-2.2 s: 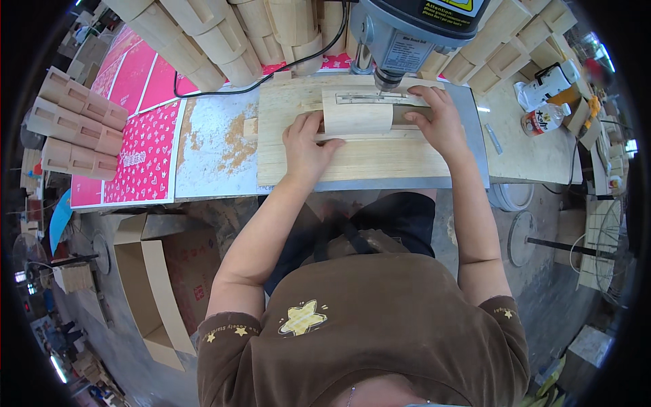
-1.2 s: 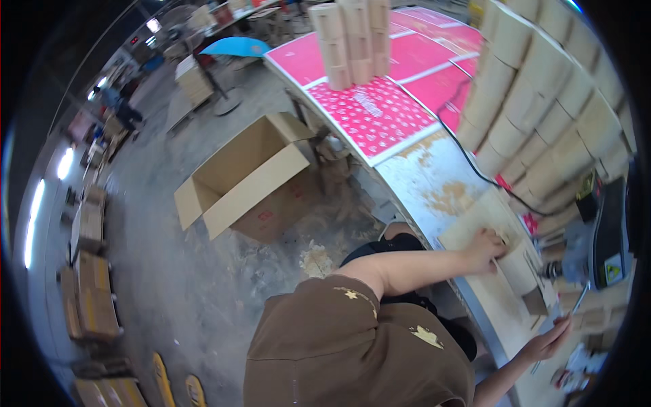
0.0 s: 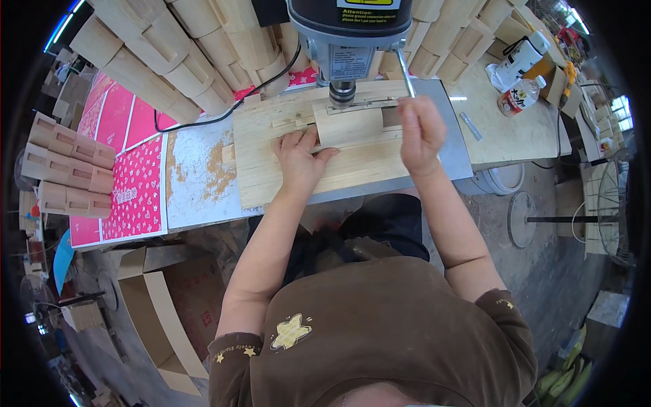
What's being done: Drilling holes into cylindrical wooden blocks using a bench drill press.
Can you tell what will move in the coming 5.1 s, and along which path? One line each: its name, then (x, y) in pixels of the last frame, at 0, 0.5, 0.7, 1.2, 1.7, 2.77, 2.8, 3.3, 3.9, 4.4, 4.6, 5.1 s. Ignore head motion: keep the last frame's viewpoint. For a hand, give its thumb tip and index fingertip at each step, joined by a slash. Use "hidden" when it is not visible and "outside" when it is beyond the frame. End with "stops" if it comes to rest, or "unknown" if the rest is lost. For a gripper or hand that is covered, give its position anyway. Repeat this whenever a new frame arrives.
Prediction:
cylindrical wooden block with slots: (348, 122) (351, 122) (347, 122) (265, 159) (328, 151) (322, 126) (323, 126) (324, 126) (347, 122) (347, 121) (351, 119) (312, 147)
wooden drilling jig with guide arm: (392, 117) (402, 116) (398, 117) (369, 144) (377, 145) (374, 119) (376, 120) (376, 119) (397, 116) (396, 116) (402, 117) (371, 137)
drill press feed lever with red knob: (406, 74) hidden hidden hidden hidden (415, 9) (421, 17) (401, 72) (416, 44) (409, 61) hidden hidden
left hand: (334, 152)/(319, 128) (332, 153)/(316, 131) (334, 150)/(320, 130) (254, 176)/(247, 174) (311, 164)/(304, 161) (308, 159)/(298, 135) (307, 160)/(296, 136) (309, 158)/(298, 133) (330, 152)/(318, 128) (330, 152)/(318, 128) (330, 152)/(318, 129) (298, 175)/(288, 159)
right hand: (403, 104)/(400, 102) outside (412, 8)/(408, 8) (395, 137)/(399, 121) (381, 141)/(384, 124) outside outside (399, 101)/(396, 98) (431, 26)/(430, 35) (412, 84)/(412, 77) outside (388, 132)/(390, 114)

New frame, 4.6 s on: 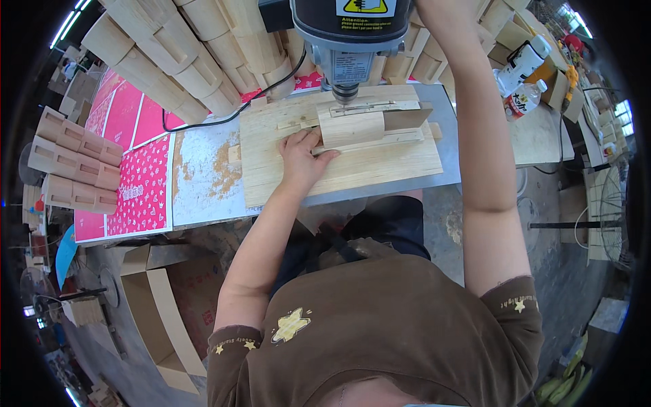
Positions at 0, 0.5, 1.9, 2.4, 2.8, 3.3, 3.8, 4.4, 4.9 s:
cylindrical wooden block with slots: (351, 123) (314, 151) (327, 154) (337, 126) (326, 130) (325, 130) (325, 130) (347, 125) (347, 125)
wooden drilling jig with guide arm: (401, 120) (370, 140) (375, 150) (381, 123) (374, 124) (376, 123) (376, 123) (396, 119) (396, 120)
drill press feed lever with red knob: hidden hidden hidden hidden hidden (411, 47) (401, 69) (400, 59) (407, 60)
left hand: (332, 156)/(320, 134) (300, 178)/(290, 162) (317, 167)/(308, 166) (323, 160)/(304, 134) (311, 163)/(299, 136) (310, 163)/(298, 137) (312, 162)/(299, 135) (331, 155)/(318, 131) (331, 157)/(318, 133)
right hand: outside (387, 135)/(388, 118) (380, 148)/(376, 130) (384, 124)/(384, 93) (388, 100)/(395, 69) (424, 29)/(422, 33) (409, 85)/(409, 86) (417, 69)/(416, 73) (417, 57)/(413, 56)

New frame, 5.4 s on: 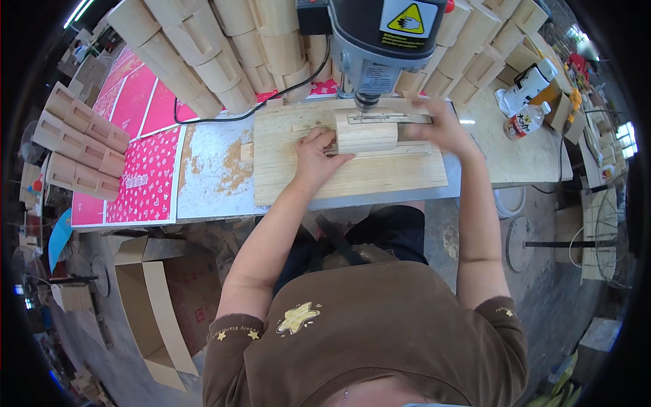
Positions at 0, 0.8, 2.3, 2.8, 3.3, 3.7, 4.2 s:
cylindrical wooden block with slots: (366, 131) (56, 185) (39, 164) stops
cylindrical wooden block with slots: hidden hidden outside outside hidden (204, 117) (304, 179)
wooden drilling jig with guide arm: (410, 132) (365, 189) (373, 197) (368, 206) (361, 202) (376, 172) (384, 168)
left hand: (346, 158)/(336, 138) (55, 190)/(46, 193) unknown
right hand: (410, 120)/(412, 99) (408, 187)/(407, 173) (409, 203)/(410, 189) (408, 211)/(404, 198) (407, 211)/(401, 194) (411, 177)/(411, 159) (408, 165)/(405, 150)

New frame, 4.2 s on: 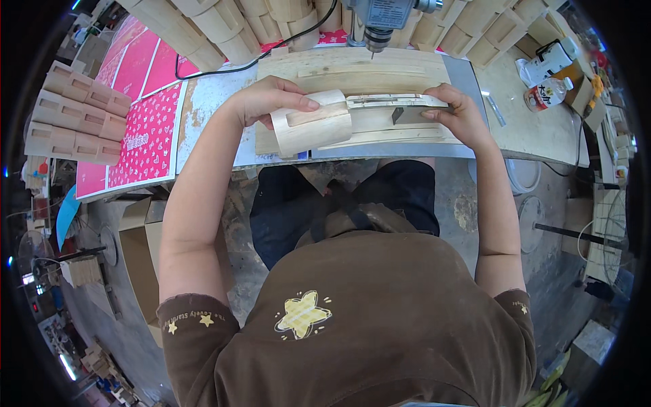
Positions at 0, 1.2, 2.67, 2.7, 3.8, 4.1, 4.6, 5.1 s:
cylindrical wooden block with slots: (311, 122) (356, 78) (373, 80) (374, 79) (381, 80) (341, 87) (321, 110) (367, 78)
wooden drilling jig with guide arm: (399, 115) (404, 80) (427, 84) (428, 83) (429, 84) (402, 88) (395, 103) (414, 81)
left hand: (313, 109)/(307, 104) (339, 113)/(324, 80) (360, 108)/(349, 82) (362, 109)/(351, 81) (363, 105)/(353, 84) (326, 107)/(317, 91) (299, 87)/(298, 108) (351, 121)/(334, 83)
right hand: (426, 114)/(422, 97) (410, 79)/(409, 58) outside outside outside (423, 86)/(430, 75) (418, 100)/(422, 85) (419, 83)/(419, 61)

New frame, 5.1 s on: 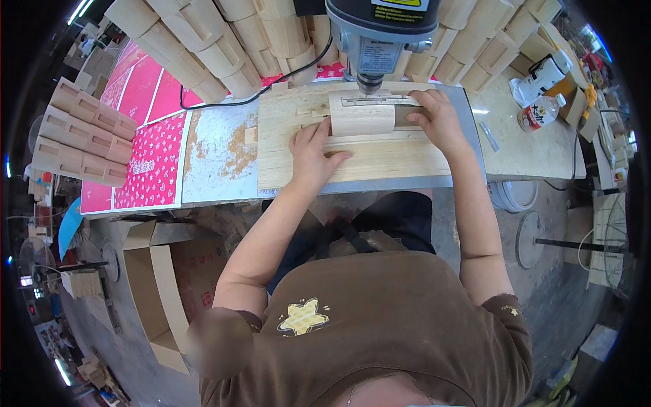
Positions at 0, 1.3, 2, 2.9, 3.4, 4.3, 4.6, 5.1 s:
cylindrical wooden block with slots: (362, 114) (348, 117) (367, 116) (370, 117) (296, 144) (363, 123) (351, 115) (350, 117)
wooden drilling jig with guide arm: (407, 116) (399, 117) (417, 116) (419, 118) (393, 133) (407, 125) (396, 117) (402, 118)
drill press feed lever with red knob: hidden (430, 74) (431, 56) hidden hidden hidden hidden (453, 12)
left hand: (348, 157)/(331, 121) (330, 148)/(320, 123) (346, 146)/(338, 121) (354, 142)/(342, 125) (279, 170)/(272, 156) (349, 160)/(332, 129) (331, 149)/(320, 121) (331, 149)/(322, 123)
right hand: (412, 117)/(412, 95) (429, 102)/(426, 99) (446, 70)/(441, 74) (433, 11)/(431, 8) (421, 128)/(418, 114) (411, 124)/(410, 104) (400, 113)/(401, 87) outside

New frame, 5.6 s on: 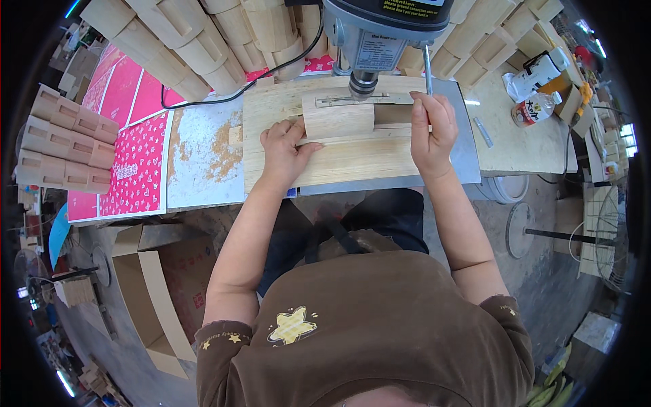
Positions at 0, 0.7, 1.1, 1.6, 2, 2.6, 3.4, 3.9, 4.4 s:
cylindrical wooden block with slots: (339, 116) (357, 114) (365, 112) (369, 113) (363, 110) (117, 141) (117, 121) (98, 124) hidden
wooden drilling jig with guide arm: (392, 115) (409, 115) (405, 113) (421, 115) (415, 112) (388, 155) (407, 159) (397, 154) (374, 155)
drill press feed lever with red knob: (427, 70) (448, 33) (426, 72) hidden hidden hidden hidden hidden (453, 10)
left hand: (317, 149)/(307, 124) (338, 147)/(328, 119) (340, 144)/(331, 118) (353, 143)/(338, 118) (354, 137)/(337, 114) (117, 153)/(102, 150) (117, 120)/(110, 119) (135, 100)/(131, 102) unknown
right hand: (411, 101)/(412, 98) (469, 7)/(459, 16) (412, 102)/(414, 105) outside (420, 95)/(422, 79) (421, 159)/(427, 147) (443, 174)/(449, 160) (434, 168)/(442, 155) (411, 166)/(418, 155)

